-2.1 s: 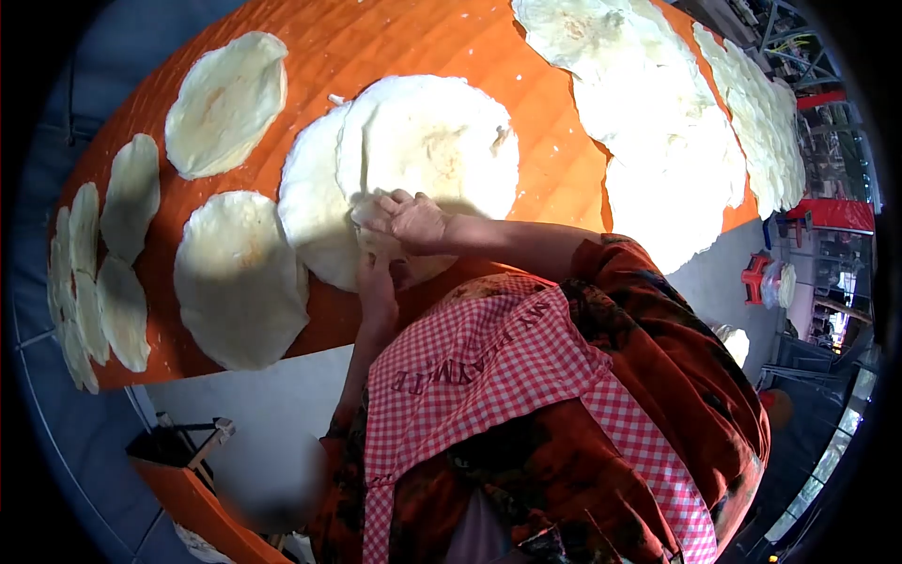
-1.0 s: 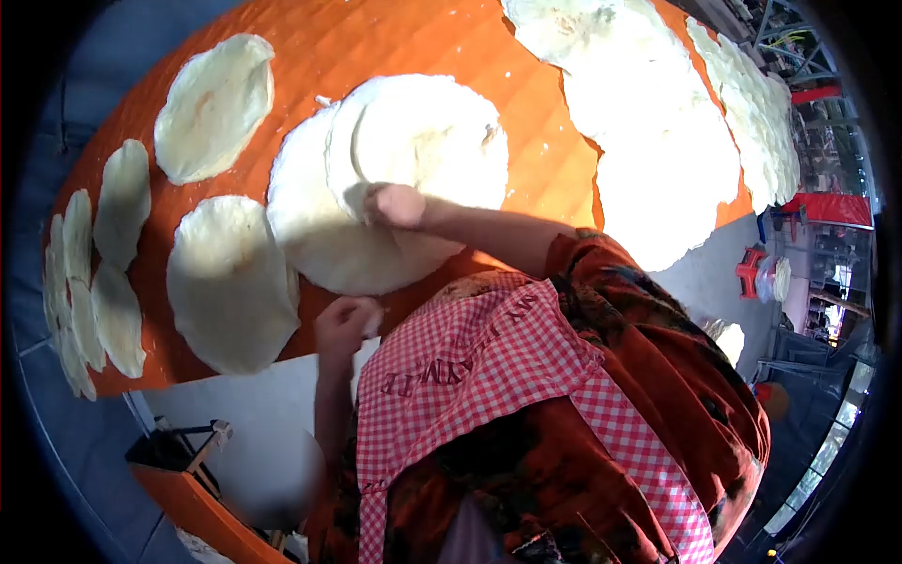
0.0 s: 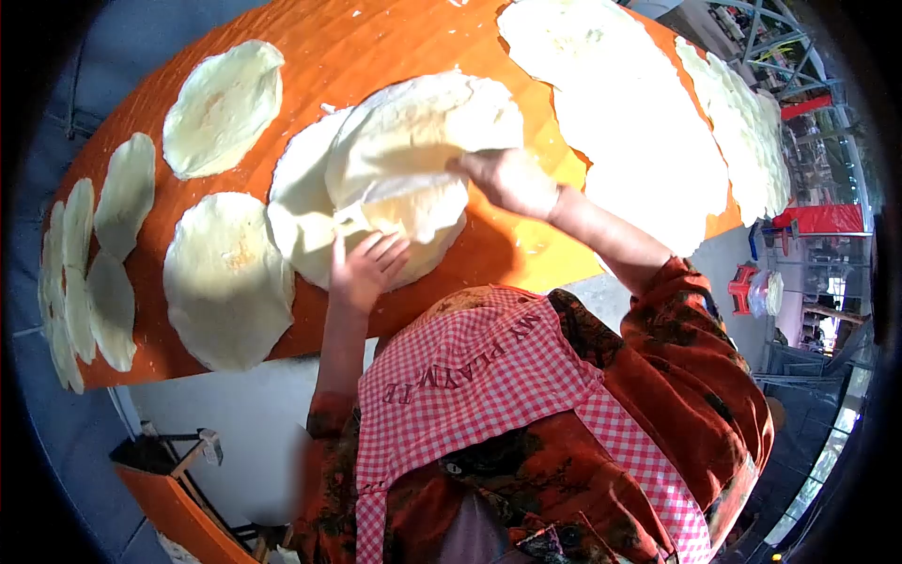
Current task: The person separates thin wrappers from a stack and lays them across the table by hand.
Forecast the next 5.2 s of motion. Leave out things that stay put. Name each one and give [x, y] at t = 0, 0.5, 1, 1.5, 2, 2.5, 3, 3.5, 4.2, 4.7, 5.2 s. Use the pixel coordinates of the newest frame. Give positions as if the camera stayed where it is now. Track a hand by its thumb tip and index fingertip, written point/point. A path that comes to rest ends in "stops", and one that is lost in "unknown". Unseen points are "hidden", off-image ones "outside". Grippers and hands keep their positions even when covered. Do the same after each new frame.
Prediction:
thin round wrapper: [420, 141] [393, 149] outside outside outside stops
stack of thin round wrappers: [359, 226] [406, 231] [402, 158] [386, 169] [371, 158] [339, 184] [347, 184] [355, 231] [365, 219] stops
thin round wrapper: hidden hidden hidden hidden hidden hidden hidden [365, 154] [495, 58] [548, 92] [570, 227]
left hand: [334, 236]/[379, 236] [315, 228]/[334, 210] [307, 271]/[302, 264] [337, 270]/[336, 269] [309, 258]/[324, 241] [313, 241]/[333, 224] [313, 229]/[331, 222] [344, 285]/[336, 267] [332, 303]/[328, 288] [344, 301]/[337, 289] [327, 286]/[331, 271]
right hand: [477, 174]/[455, 165] [440, 172]/[421, 160] outside outside [437, 126]/[426, 108] [362, 235]/[351, 216] [366, 249]/[360, 223] [385, 129]/[390, 124] [550, 45]/[547, 42] [613, 85]/[610, 80] [639, 228]/[648, 219]

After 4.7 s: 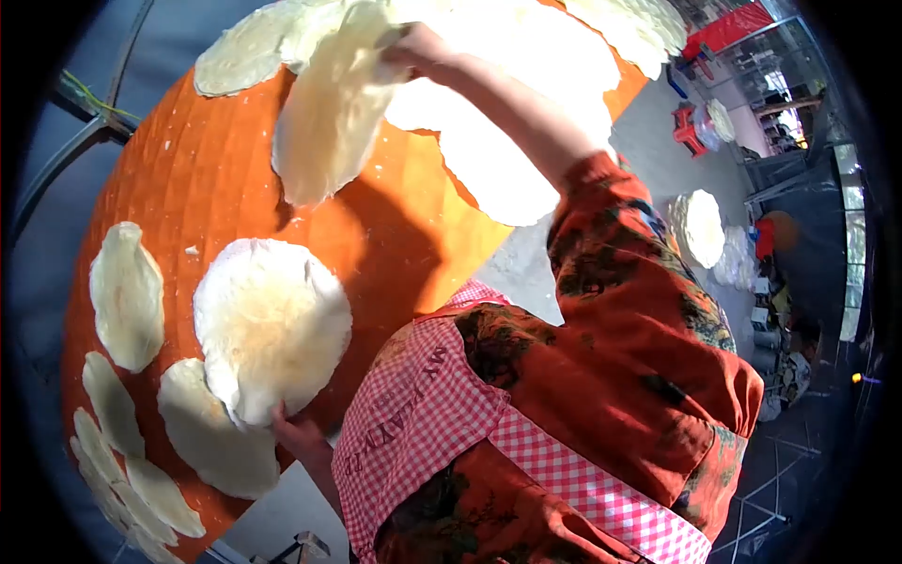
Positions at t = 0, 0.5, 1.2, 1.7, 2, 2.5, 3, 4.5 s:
stack of thin round wrappers: [272, 330] [275, 330] [248, 233] [348, 136] stops
thin round wrapper: [333, 113] [463, 198] [442, 247] stops
stack of thin round wrappers: [214, 430] [214, 430] [214, 430] [214, 430] [219, 431] [187, 444] [202, 434] [215, 412]
left hand: [293, 407]/[283, 400] [270, 407]/[268, 392] [259, 444]/[255, 429] [286, 482]/[282, 477] [270, 490]/[266, 486] [211, 510]/[209, 497] [206, 490]/[202, 467] [213, 489]/[216, 465]
right hand: [384, 58]/[385, 52] [526, 162]/[532, 147] [269, 154]/[272, 146] [301, 321]/[292, 312] [217, 389]/[225, 377] [144, 437]/[141, 424] [252, 488]/[228, 475] [236, 463]/[233, 455]

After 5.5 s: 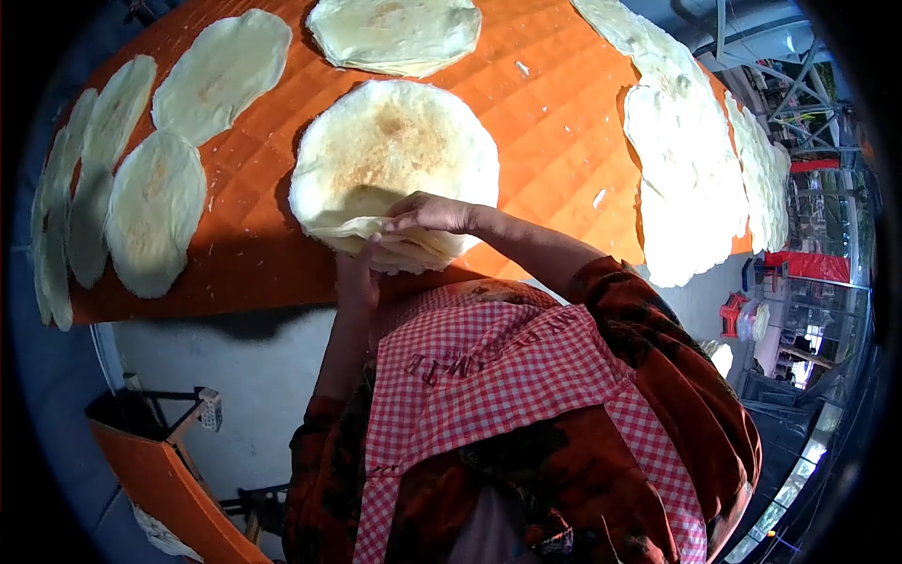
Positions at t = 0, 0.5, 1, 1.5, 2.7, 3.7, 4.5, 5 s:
stack of thin round wrappers: [395, 172] [393, 203] [405, 173] [408, 160] [401, 185] [372, 208] [377, 152] [383, 149]
thin round wrapper: hidden [408, 133] [616, 50] [619, 63] stops
thin round wrapper: hidden hidden hidden hidden [438, 148] [637, 225] stops
left hand: [374, 238]/[364, 218] [376, 263]/[359, 243] [330, 252]/[346, 227] [356, 209]/[367, 192] [343, 245]/[342, 233] [315, 213]/[305, 187] [330, 209]/[332, 188] [355, 199]/[344, 185]
right hand: [388, 227]/[387, 222] [447, 106]/[443, 110] [658, 85]/[666, 88] [399, 223]/[387, 203] [400, 178]/[399, 176] [693, 250]/[705, 249] [345, 240]/[349, 187] [363, 201]/[362, 186]

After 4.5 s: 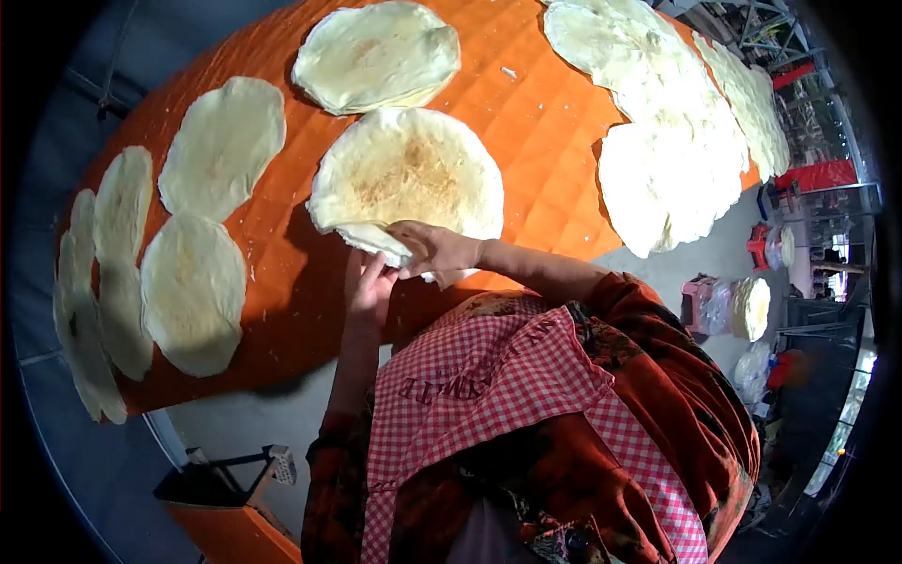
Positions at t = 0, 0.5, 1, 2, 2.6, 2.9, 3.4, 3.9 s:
stack of thin round wrappers: [407, 190] [410, 186] [361, 227] [391, 182] outside outside stops
thin round wrapper: hidden hidden [427, 155] [591, 106] stops
stack of thin round wrappers: [376, 58] [376, 58] [376, 58] [376, 58] [376, 58] [376, 58] [379, 57] [279, 19]
left hand: [381, 255]/[375, 234] [404, 239]/[387, 229] [336, 252]/[344, 250] [364, 181]/[367, 177] [376, 171]/[367, 168] [378, 174]/[368, 170] [375, 168]/[364, 162] [296, 162]/[311, 149]
right hand: [405, 279]/[391, 229] [410, 239]/[402, 225] [451, 142]/[446, 131] [468, 205]/[444, 159] outside [530, 12]/[536, 9] [437, 47]/[443, 49] [316, 38]/[308, 33]

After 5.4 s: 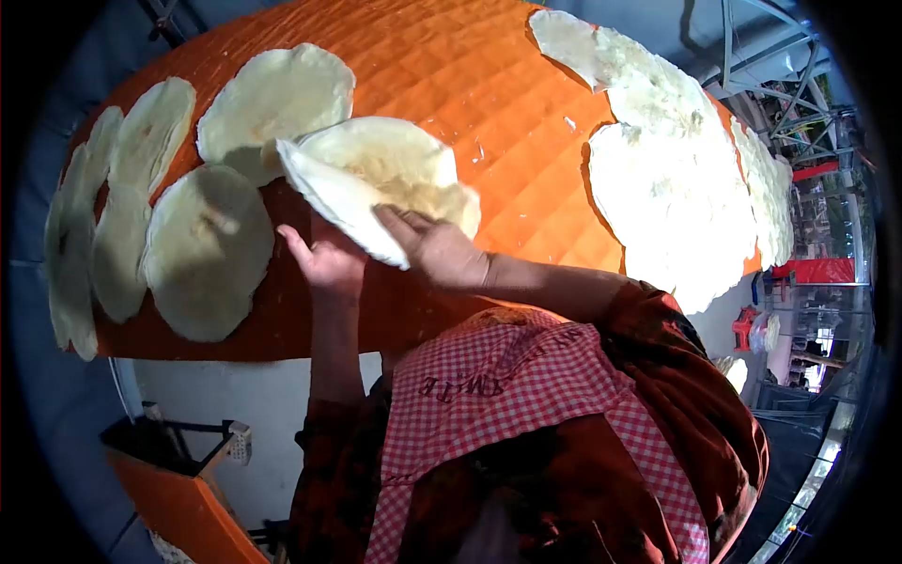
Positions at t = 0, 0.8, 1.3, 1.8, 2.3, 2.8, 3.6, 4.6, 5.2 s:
stack of thin round wrappers: [381, 186] [363, 217] [364, 230] [343, 246] [345, 235] [345, 226] [353, 212] [302, 267] [310, 257]
thin round wrapper: hidden hidden [376, 186] [493, 146] [583, 104] stops
thin round wrapper: hidden hidden hidden hidden hidden hidden hidden [438, 146] outside
left hand: [276, 231]/[326, 183] [301, 268]/[327, 235] [352, 300]/[342, 283] [284, 321]/[292, 299] [298, 293]/[313, 268] [314, 277]/[321, 250] [346, 237]/[337, 231] [262, 331]/[263, 320] [297, 318]/[278, 305]
right hand: [407, 255]/[386, 209] [366, 276]/[359, 249] [381, 215]/[383, 216] [563, 110]/[561, 109] [582, 97]/[580, 87] [355, 259]/[348, 242] [374, 239]/[364, 223] [522, 120]/[518, 115] [580, 20]/[577, 21]

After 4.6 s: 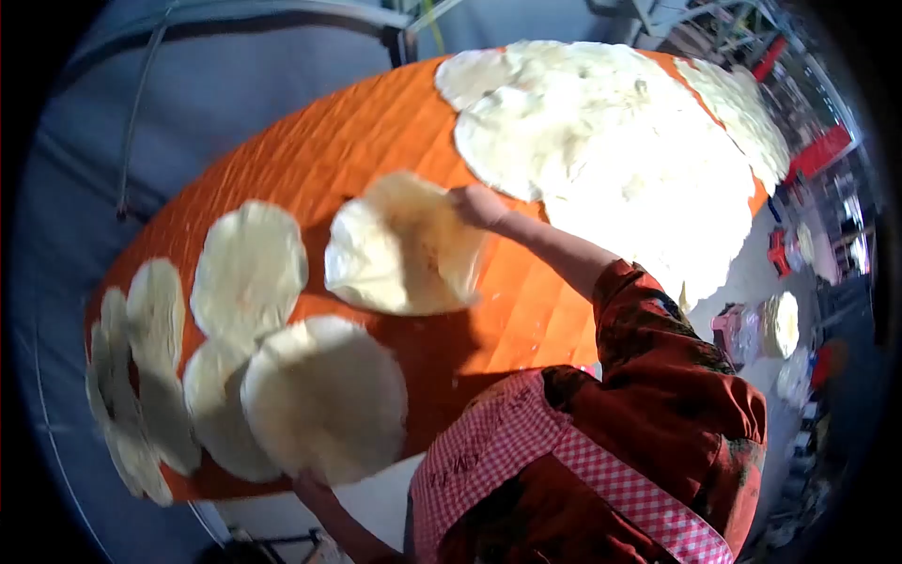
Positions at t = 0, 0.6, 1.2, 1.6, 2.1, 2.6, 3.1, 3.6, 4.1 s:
stack of thin round wrappers: [324, 400] [331, 379] [325, 400] [345, 413] [351, 417] [351, 419] [403, 456] [652, 434] [528, 241]
thin round wrapper: [403, 247] [402, 68] [420, 99] stops
thin round wrapper: hidden hidden hidden hidden hidden [424, 298] [579, 296] [601, 298] [601, 298]
left hand: [304, 468]/[304, 457] [323, 458]/[304, 453] [295, 430]/[293, 415] [344, 425]/[349, 407] [350, 414]/[348, 400] [290, 432]/[298, 425] [298, 456]/[288, 439] [422, 360]/[399, 331] [457, 424]/[452, 416]
right hand: [453, 207]/[449, 203] [468, 66]/[467, 66] [360, 431]/[328, 382] [374, 428]/[348, 393] [368, 420]/[355, 388] [496, 292]/[493, 283] [659, 271]/[654, 262] [528, 411]/[519, 364] [558, 235]/[555, 245]

